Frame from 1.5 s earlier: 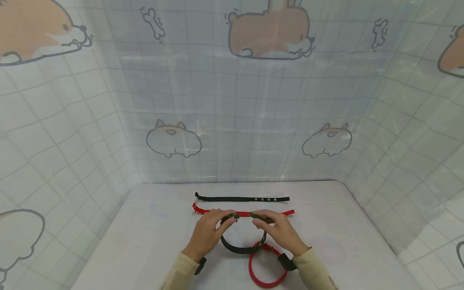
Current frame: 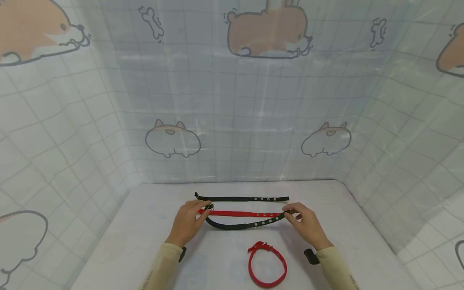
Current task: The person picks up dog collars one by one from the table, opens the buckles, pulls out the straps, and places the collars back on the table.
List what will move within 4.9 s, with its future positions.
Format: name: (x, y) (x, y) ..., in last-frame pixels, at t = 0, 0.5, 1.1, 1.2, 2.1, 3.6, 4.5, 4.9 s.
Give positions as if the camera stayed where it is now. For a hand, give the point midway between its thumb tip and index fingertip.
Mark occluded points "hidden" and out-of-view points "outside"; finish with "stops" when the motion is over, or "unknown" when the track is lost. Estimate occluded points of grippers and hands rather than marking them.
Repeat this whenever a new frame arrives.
dark green dog collar: (240, 226) (241, 227) (237, 223) (202, 222) stops
red dog collar: (268, 265) (268, 265) (268, 265) (268, 265) (268, 262) (243, 241) (240, 237) (239, 234)
left hand: (203, 209) (186, 217) (190, 213) (193, 214) (218, 225) (240, 233) (239, 230) (237, 227)
right hand: (279, 215) (290, 227) (273, 227) (267, 233) (259, 247) (240, 232) stops

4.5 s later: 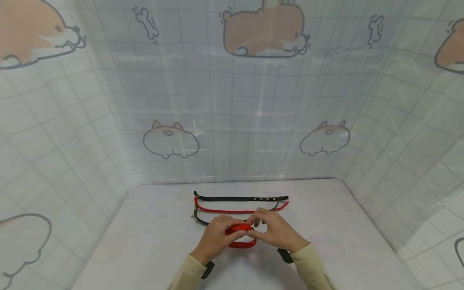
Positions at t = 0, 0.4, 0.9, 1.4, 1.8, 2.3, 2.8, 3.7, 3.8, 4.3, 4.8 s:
right hand: (241, 232) (241, 228) (239, 230) (239, 228) (240, 224) (237, 225) (237, 226) (235, 224) (237, 226) (241, 228) (240, 230)

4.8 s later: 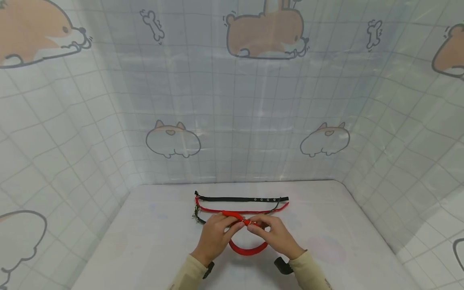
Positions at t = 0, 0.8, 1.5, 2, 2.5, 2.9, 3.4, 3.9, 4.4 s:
left hand: (236, 226) (236, 226) (235, 222) (234, 220) (229, 217) (226, 215) (226, 215) (231, 219) (234, 218)

